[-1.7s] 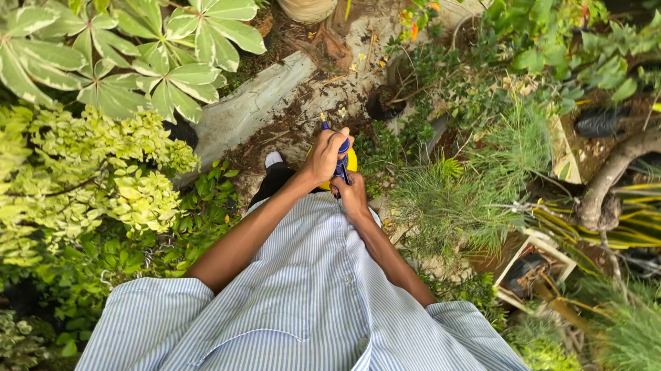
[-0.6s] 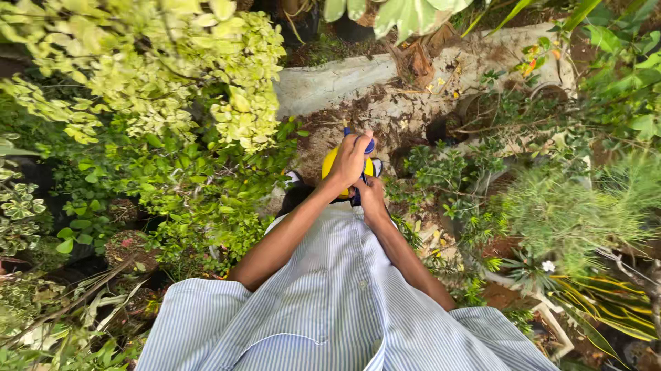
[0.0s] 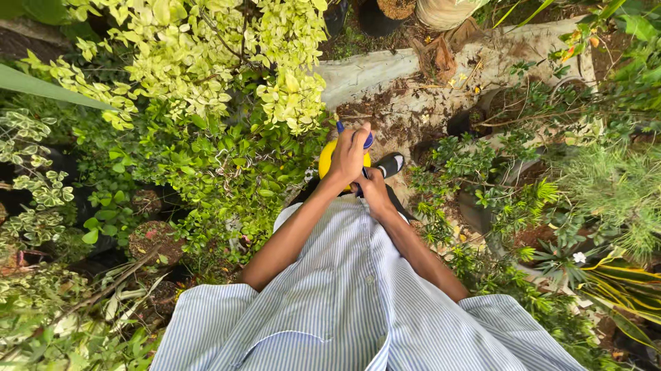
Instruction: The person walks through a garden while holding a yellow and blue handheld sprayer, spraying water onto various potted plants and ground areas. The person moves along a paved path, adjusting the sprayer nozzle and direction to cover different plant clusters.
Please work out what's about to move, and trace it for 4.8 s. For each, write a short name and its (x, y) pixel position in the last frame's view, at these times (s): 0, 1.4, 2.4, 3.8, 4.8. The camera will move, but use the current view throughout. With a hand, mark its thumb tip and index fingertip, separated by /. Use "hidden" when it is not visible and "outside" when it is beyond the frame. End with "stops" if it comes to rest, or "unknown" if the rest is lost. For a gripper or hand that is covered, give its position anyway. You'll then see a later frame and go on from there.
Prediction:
yellow and blue pump sprayer: (348, 159) (434, 243) (437, 276) (323, 261) (320, 248)
left hand: (365, 126)/(365, 143) (492, 211)/(467, 224) (465, 249)/(449, 263) (340, 256)/(337, 240) (307, 223)/(318, 235)
right hand: (353, 174)/(352, 184) (414, 250)/(407, 256) (426, 282)/(420, 284) (338, 271)/(338, 273) (328, 262)/(329, 263)

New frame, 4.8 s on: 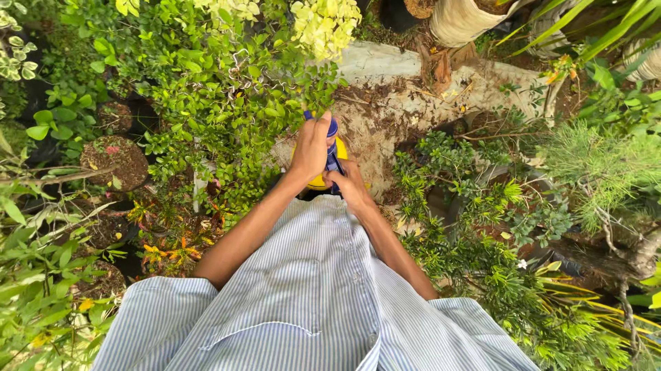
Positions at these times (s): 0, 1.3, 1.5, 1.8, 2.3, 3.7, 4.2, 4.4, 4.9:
yellow and blue pump sprayer: (325, 157) (288, 142) (307, 148) (348, 110) (436, 85) (491, 133) (525, 111) (511, 128) (483, 157)
left hand: (324, 118)/(327, 141) (277, 119)/(286, 140) (301, 112)/(314, 131) (402, 98)/(381, 118) (537, 69)/(489, 91) (542, 113)/(516, 123) (571, 115)/(554, 123) (561, 122)/(542, 130) (530, 155)/(505, 157)
right hand: (327, 177)/(326, 181) (295, 169)/(296, 171) (310, 172)/(312, 178) (349, 155)/(355, 159) (424, 127)/(421, 135) (465, 135)/(454, 143) (492, 121)/(485, 122) (483, 129)/(477, 132) (456, 156)/(450, 157)

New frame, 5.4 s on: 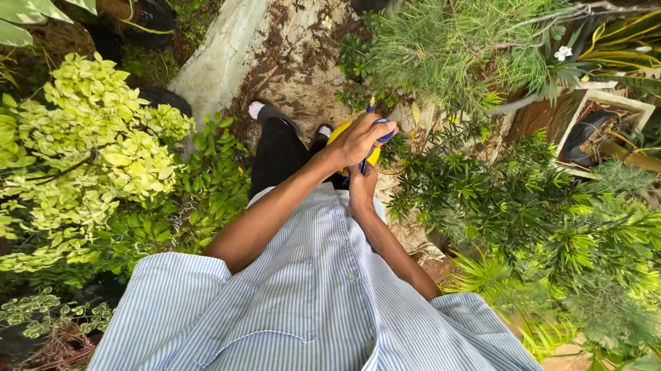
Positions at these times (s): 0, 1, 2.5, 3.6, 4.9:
yellow and blue pump sprayer: (358, 145) (251, 192) (227, 314) (297, 309) (343, 365)
left hand: (390, 138)/(396, 125) (245, 187)/(250, 172) (192, 339)/(216, 325) (277, 328)/(296, 315) outside
right hand: (350, 160)/(348, 166) (277, 194)/(279, 200) (259, 290)/(263, 288) (314, 288)/(321, 288) (355, 337)/(363, 332)

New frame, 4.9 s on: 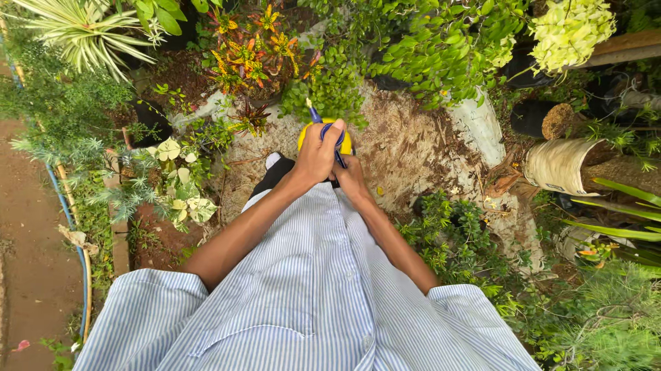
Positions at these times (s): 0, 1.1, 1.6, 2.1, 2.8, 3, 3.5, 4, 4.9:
yellow and blue pump sprayer: (326, 142) (313, 179) (328, 202) (382, 176) (313, 186) (290, 179) (252, 137) (284, 190) (310, 187)
left hand: (339, 125)/(331, 146) (323, 151)/(319, 170) (353, 170)/(341, 187) (423, 160)/(407, 172) (325, 148)/(319, 169) (295, 147)/(294, 167) (278, 131)/(271, 157) (274, 138)/(283, 161) (299, 144)/(304, 168)
right hand: (328, 162)/(330, 173) (312, 188)/(308, 196) (325, 209)/(318, 215) (378, 186)/(372, 191) (316, 194)/(313, 199) (295, 190)/(297, 199) (291, 161)/(287, 155) (290, 193)/(298, 208) (311, 191)/(319, 203)

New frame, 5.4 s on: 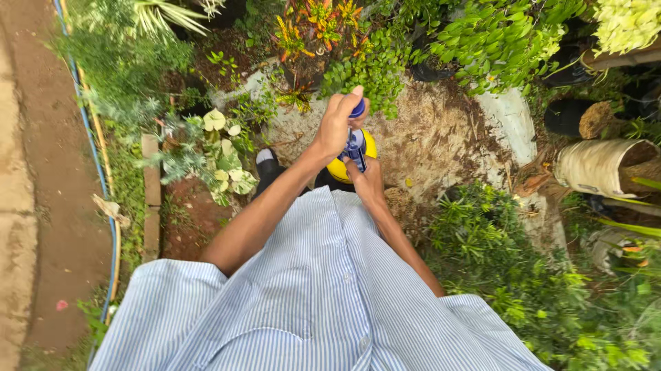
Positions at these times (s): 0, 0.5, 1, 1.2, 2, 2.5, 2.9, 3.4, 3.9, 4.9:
yellow and blue pump sprayer: (352, 147) (295, 178) (285, 193) (294, 198) (317, 210) (295, 213) (219, 201) (142, 209) (151, 208) (175, 181)
left hand: (358, 93)/(351, 122) (316, 155)/(322, 147) (312, 175)/(320, 164) (313, 168)/(312, 181) (340, 182)/(333, 198) (308, 187)/(303, 202) (228, 195)/(245, 187) (165, 186)/(166, 199) (161, 193)/(163, 209) (153, 140)/(172, 165)
right hand: (347, 160)/(350, 175) (293, 190)/(292, 197) (285, 206)/(282, 213) (291, 210)/(290, 217) (317, 217)/(313, 223) (293, 217)/(288, 225) (227, 209)/(221, 216) (158, 218)/(151, 229) (161, 221)/(156, 232) (189, 190)/(189, 195)

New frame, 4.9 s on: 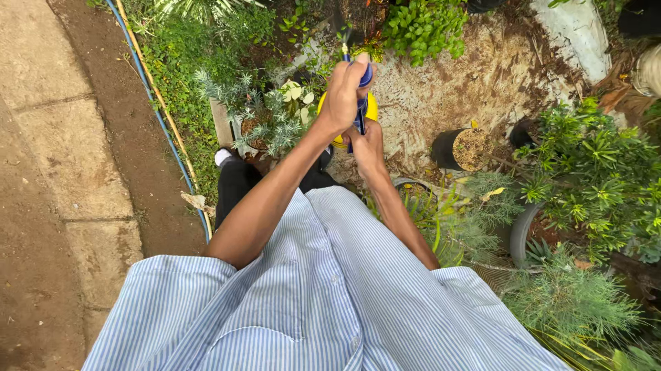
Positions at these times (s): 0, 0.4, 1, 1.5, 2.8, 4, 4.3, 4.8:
yellow and blue pump sprayer: (350, 110) (321, 126) (195, 144) (170, 183) (141, 225) (28, 211) (0, 173) outside
left hand: (363, 53)/(366, 83) (322, 66)/(323, 96) (229, 130)/(236, 137) (196, 159)/(191, 175) (164, 215)/(162, 224) (45, 201)/(41, 209) (24, 164)/(19, 173) outside
right hand: (345, 127)/(344, 133) (314, 140)/(313, 147) (203, 159)/(196, 169) (172, 192)/(166, 199) (137, 228)/(131, 230) (23, 211)/(24, 209) outside outside

